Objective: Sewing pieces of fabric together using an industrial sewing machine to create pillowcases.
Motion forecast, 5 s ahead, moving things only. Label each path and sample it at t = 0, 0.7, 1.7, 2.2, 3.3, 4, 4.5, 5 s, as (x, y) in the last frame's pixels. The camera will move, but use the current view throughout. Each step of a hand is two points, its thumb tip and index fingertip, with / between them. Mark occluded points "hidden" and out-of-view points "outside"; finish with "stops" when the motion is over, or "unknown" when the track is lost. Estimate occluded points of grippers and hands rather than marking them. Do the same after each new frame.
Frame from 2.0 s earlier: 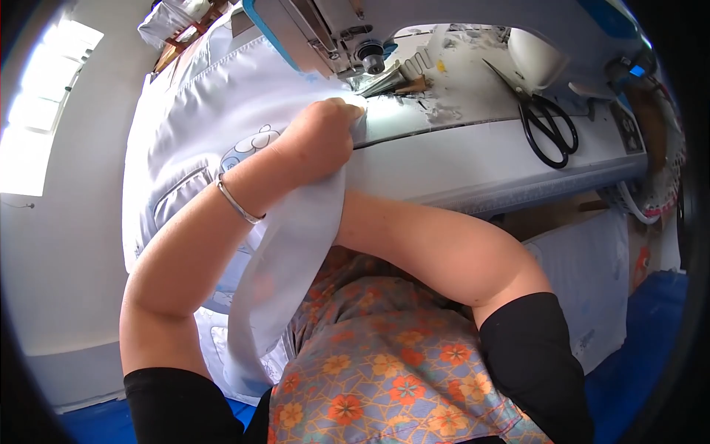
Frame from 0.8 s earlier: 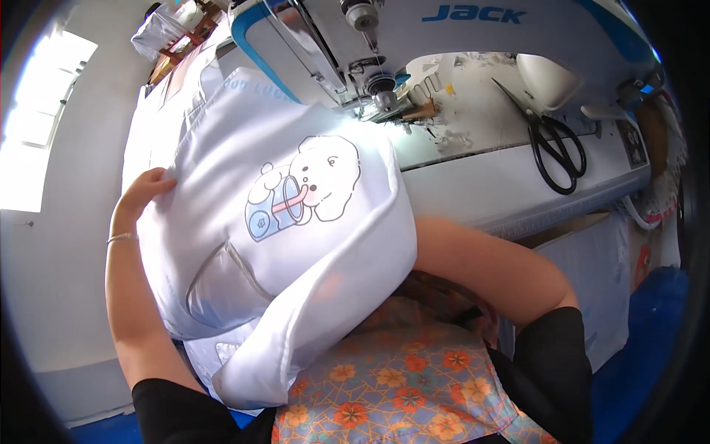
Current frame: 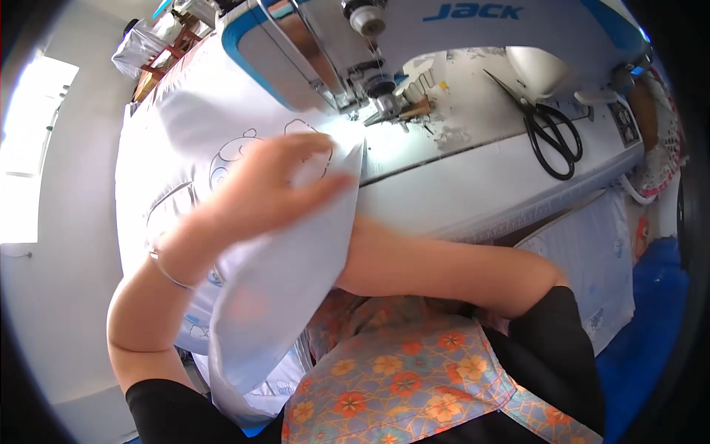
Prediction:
pale lavender cartoon-print fabric cover: (238, 183) (239, 225) (231, 228) (237, 216) (229, 237) (234, 253) (258, 278) (246, 255)
left hand: (328, 175)/(319, 156) (363, 214)/(360, 144) (346, 200)/(343, 163) (337, 195)/(342, 185) (308, 231)/(296, 197) (173, 343)/(175, 338) (210, 202)/(200, 174) (348, 170)/(358, 140)
right hand: (314, 284)/(290, 257) (320, 301)/(306, 268) (329, 283)/(316, 278) (327, 283)/(314, 276) (393, 241)/(378, 235) (357, 318)/(336, 311) (361, 251)/(350, 260) (383, 309)/(367, 297)

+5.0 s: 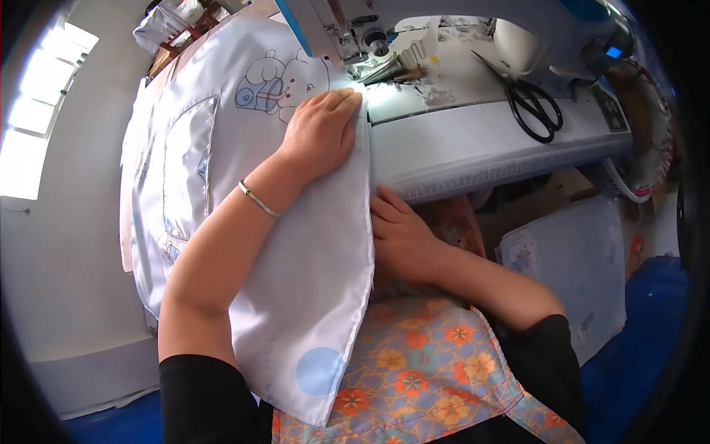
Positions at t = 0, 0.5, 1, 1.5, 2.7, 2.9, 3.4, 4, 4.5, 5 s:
pale lavender cartoon-print fabric cover: (244, 178) (244, 174) (242, 174) (247, 182) (247, 186) (247, 181) (246, 177) (249, 167) (248, 154) (274, 185)
left hand: (346, 120)/(357, 96) (354, 120)/(357, 98) (355, 112)/(350, 103) (358, 126)/(358, 110) (365, 124)/(360, 96) (365, 120)/(360, 93) (357, 116)/(357, 99) (362, 118)/(358, 98) (361, 110)/(353, 102) (286, 313)/(277, 277)
right hand: (366, 250)/(351, 233) (379, 243)/(364, 230) (388, 213)/(378, 213) (396, 219)/(396, 226) (380, 97)/(379, 86) (376, 90)/(376, 83) (396, 183)/(390, 165) (389, 202)/(388, 196) (382, 186)/(375, 164) (366, 237)/(348, 209)

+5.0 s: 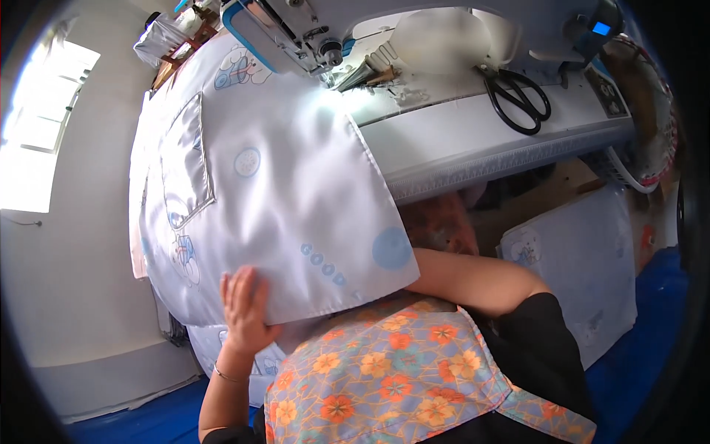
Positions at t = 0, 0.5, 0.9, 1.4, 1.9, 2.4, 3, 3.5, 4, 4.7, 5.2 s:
pale lavender cartoon-print fabric cover: (261, 189) (252, 193) (249, 184) (248, 166) (240, 155) (239, 137) (235, 128) (232, 119) (215, 135) (218, 136) (174, 165)
black-handled scissors: (507, 89) (507, 89) (507, 89) (507, 89) (507, 89) (507, 89) (507, 89) (507, 89) (504, 90) (370, 122) (515, 89)
left hand: (278, 307)/(268, 273) (248, 258)/(248, 212) (341, 142)/(343, 116) (345, 131)/(344, 118) (341, 132)/(339, 108) (341, 136)/(344, 108) (337, 127)/(340, 106) (352, 125)/(333, 99) (317, 96)/(327, 82) (317, 108)/(321, 90) (171, 249)/(155, 240)
right hand: (343, 236)/(327, 210) (348, 274)/(331, 254) (357, 267)/(344, 253) (365, 248)/(348, 233) (375, 208)/(355, 197) (377, 199)/(358, 182) (377, 180)/(359, 165) (386, 162)/(364, 149) (522, 112)/(506, 74) (352, 94)/(348, 126) (512, 115)/(502, 87)

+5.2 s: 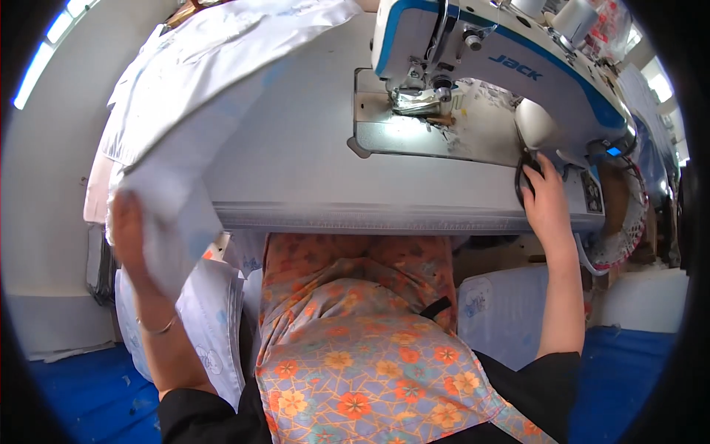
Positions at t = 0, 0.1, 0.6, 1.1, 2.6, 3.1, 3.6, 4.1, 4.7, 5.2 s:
pale lavender cartoon-print fabric cover: (194, 111) (157, 143) (119, 164) (118, 154) (103, 74) (198, 111) (214, 120) (211, 123) (210, 130) (211, 129)
left hand: (155, 209)/(138, 191) (110, 247)/(80, 227) unknown
right hand: (521, 188)/(522, 164) (483, 185)/(481, 162) (193, 239)/(176, 186) (171, 226)/(153, 188) (238, 92)/(222, 93) (329, 150)/(314, 149) (337, 156)/(320, 147) (338, 181)/(323, 170) (341, 183)/(324, 181) (341, 187)/(324, 187)

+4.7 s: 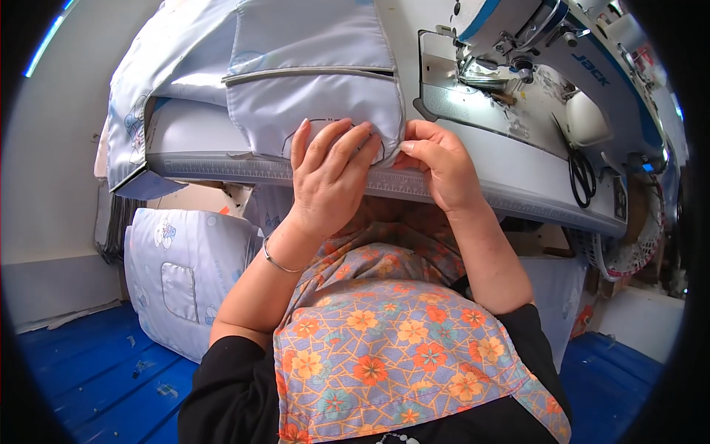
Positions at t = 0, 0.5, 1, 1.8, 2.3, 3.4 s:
pale lavender cartoon-print fabric cover: (255, 67) (257, 65) (256, 69) (249, 77) (249, 79) (325, 53)
left hand: (357, 165)/(374, 139) (355, 168)/(371, 145) (362, 175)/(390, 131) (356, 176)/(373, 145) (354, 189)/(366, 159) (448, 118)/(449, 88)
right hand: (406, 143)/(385, 138) (405, 147)/(384, 145) (403, 138)/(389, 144) (403, 145)/(392, 154) (410, 150)/(400, 136) (473, 146)/(466, 136)

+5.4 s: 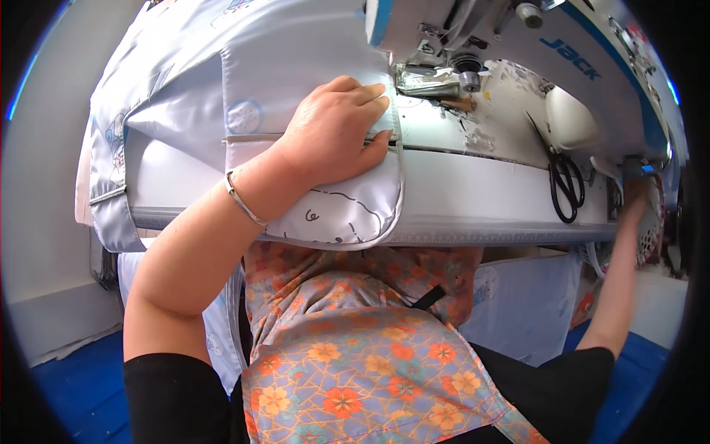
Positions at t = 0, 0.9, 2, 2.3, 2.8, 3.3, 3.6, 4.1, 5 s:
pale lavender cartoon-print fabric cover: (244, 100) (258, 84) (265, 106) (262, 106) (261, 101) (256, 102) (258, 101) (255, 98) (247, 103)
left hand: (377, 140)/(382, 108) (399, 84)/(405, 70) (388, 133)/(387, 128) (396, 133)/(395, 129) (399, 143)/(408, 126) (401, 155)/(415, 119) (400, 146)/(414, 121) (395, 143)/(409, 122) (399, 141)/(408, 125)

